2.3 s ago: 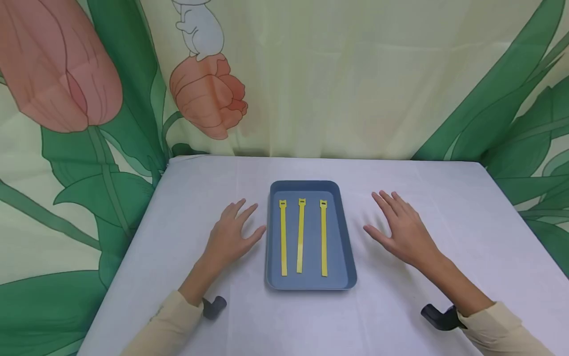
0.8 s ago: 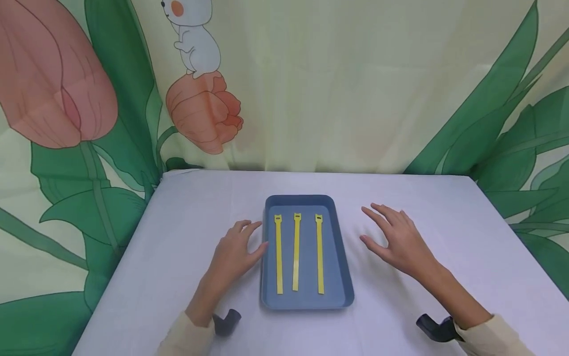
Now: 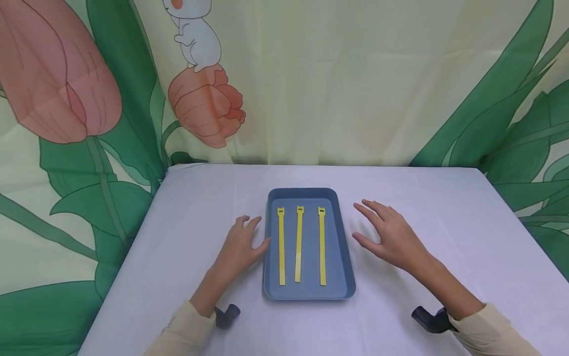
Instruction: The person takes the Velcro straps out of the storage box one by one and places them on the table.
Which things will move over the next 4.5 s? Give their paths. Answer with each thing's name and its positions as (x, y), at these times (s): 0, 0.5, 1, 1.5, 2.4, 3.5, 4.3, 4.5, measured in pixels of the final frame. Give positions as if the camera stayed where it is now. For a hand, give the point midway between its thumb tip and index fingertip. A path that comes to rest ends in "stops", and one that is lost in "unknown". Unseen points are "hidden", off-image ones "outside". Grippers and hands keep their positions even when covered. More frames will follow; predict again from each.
right hand: (359, 221) (347, 226) (336, 232) (329, 234) (311, 240) (297, 242) stops

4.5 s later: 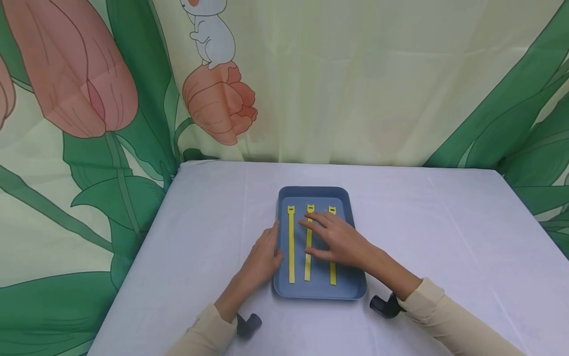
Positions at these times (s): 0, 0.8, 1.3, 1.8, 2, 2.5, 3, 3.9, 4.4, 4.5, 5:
right hand: (305, 238) (301, 236) (301, 235) (297, 228) (295, 233) (293, 240) (293, 245) (292, 250) stops

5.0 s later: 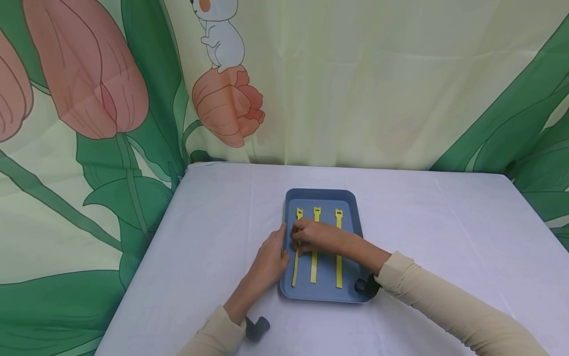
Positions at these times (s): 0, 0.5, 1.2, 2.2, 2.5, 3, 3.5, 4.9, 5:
yellow Velcro strap: (297, 246) (300, 240) (316, 228) (336, 229) (343, 231) (351, 235) (355, 235) (372, 237) (373, 236)
right hand: (298, 254) (304, 249) (321, 235) (339, 238) (347, 241) (354, 243) (358, 242) (372, 243) (373, 242)

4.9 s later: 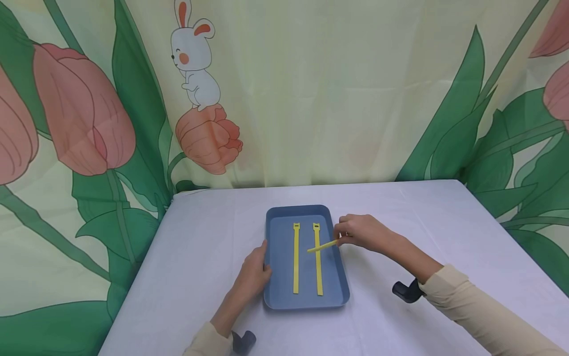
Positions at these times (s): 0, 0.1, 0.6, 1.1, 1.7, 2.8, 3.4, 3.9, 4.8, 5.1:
yellow Velcro strap: (340, 240) (341, 240) (350, 241) (354, 242) (359, 242) (364, 253) stops
right hand: (341, 246) (342, 245) (348, 245) (353, 239) (360, 237) (365, 247) (365, 247) (365, 239) (320, 238) (312, 241)

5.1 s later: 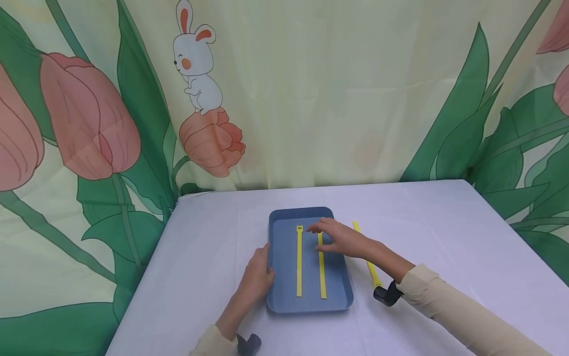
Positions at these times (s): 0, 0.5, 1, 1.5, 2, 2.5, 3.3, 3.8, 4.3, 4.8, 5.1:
yellow Velcro strap: (300, 260) (300, 260) (300, 260) (300, 260) (300, 260) (298, 259) (299, 258) (298, 255) (300, 254) (310, 245) (316, 244)
right hand: (315, 243) (310, 250) (303, 247) (301, 258) (300, 262) (299, 262) (300, 263) (299, 260) (301, 256) (313, 248) (321, 246)

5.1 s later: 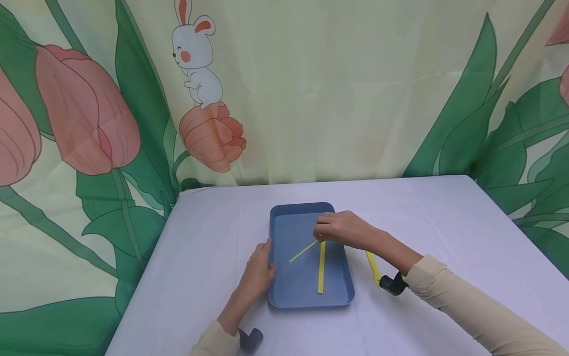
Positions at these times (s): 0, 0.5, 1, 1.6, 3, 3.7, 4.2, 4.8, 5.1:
yellow Velcro strap: (317, 240) (322, 239) (329, 238) (342, 225) (373, 222) (381, 237) (385, 246) stops
right hand: (322, 242) (328, 242) (334, 240) (346, 229) (373, 218) (382, 234) (386, 242) (387, 244) (390, 236)

